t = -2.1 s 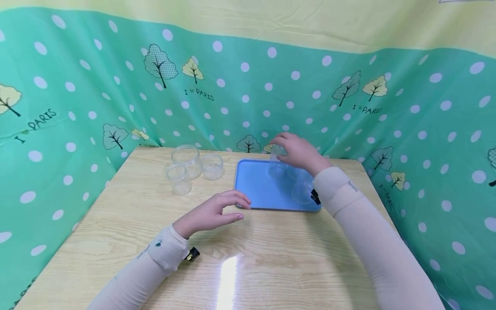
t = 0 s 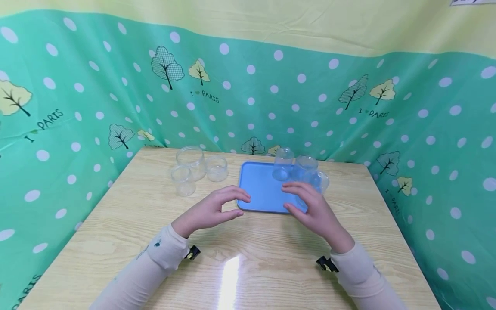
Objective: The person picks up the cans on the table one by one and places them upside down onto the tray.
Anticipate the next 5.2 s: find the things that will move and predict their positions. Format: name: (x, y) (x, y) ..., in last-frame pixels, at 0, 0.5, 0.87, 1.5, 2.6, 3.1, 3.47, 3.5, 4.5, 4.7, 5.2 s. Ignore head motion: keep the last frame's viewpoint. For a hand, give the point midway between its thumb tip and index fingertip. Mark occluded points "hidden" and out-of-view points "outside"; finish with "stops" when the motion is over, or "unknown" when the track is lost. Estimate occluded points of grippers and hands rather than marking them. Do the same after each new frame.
left hand: (244, 211) (240, 210) (233, 198) (215, 174) (185, 179) stops

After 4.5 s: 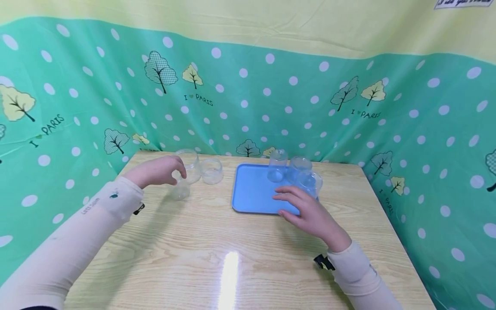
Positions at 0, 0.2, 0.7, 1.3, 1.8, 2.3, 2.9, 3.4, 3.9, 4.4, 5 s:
tall clear plastic can: (179, 184) (179, 183) (182, 181) (187, 173) (199, 170) (210, 172) (225, 178) (238, 185) (242, 190) (249, 198) (253, 200)
left hand: (177, 182) (176, 183) (178, 181) (179, 172) (185, 171) (195, 173) (207, 183) (217, 190) (221, 195) (229, 203) (233, 208)
right hand: (274, 208) (274, 208) (275, 207) (277, 205) (278, 204) (281, 200) (281, 198) (280, 199) (278, 200) (274, 204) (269, 210)

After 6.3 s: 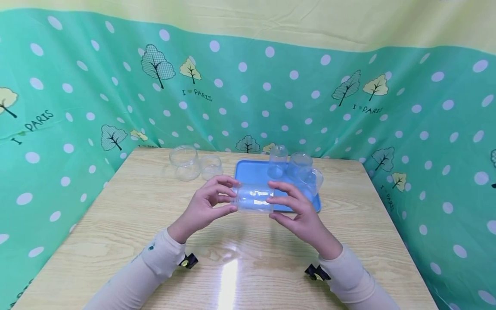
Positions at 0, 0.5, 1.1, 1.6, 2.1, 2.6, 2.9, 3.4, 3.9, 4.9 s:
tall clear plastic can: (253, 197) (254, 196) (255, 196) (260, 192) (264, 186) (271, 174) (273, 168) (272, 175) (274, 173) (277, 176)
left hand: (232, 204) (233, 203) (232, 203) (231, 200) (234, 204) (241, 219) (241, 223) (241, 226) (238, 223) (237, 218)
right hand: (267, 212) (267, 210) (268, 210) (274, 205) (278, 198) (283, 184) (283, 176) (276, 178) (275, 173) (273, 171)

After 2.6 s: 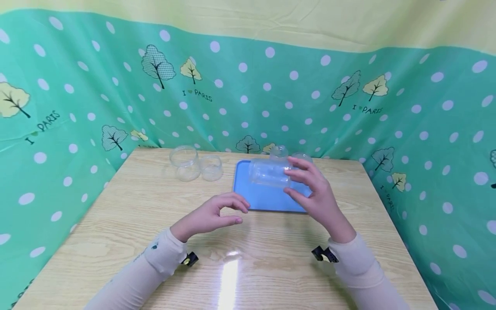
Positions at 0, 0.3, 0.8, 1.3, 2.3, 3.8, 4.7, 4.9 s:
tall clear plastic can: (271, 174) (272, 168) (272, 175) (274, 173) (276, 177) (278, 182) stops
right hand: (283, 184) (284, 176) (276, 178) (275, 173) (273, 171) (273, 182) stops

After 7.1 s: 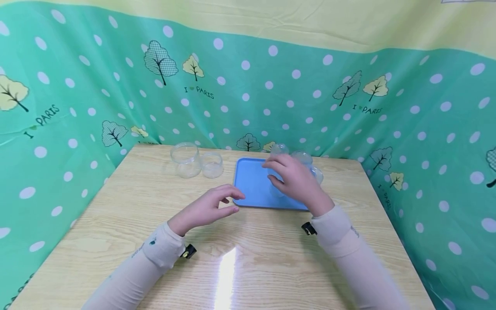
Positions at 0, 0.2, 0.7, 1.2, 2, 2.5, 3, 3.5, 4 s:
left hand: (239, 206) (239, 206) (240, 206) (240, 206) (239, 209) (239, 210) (239, 210) (245, 210) (250, 204)
right hand: (263, 172) (265, 176) (268, 187) (269, 191) (268, 194) (268, 194) (271, 192) stops

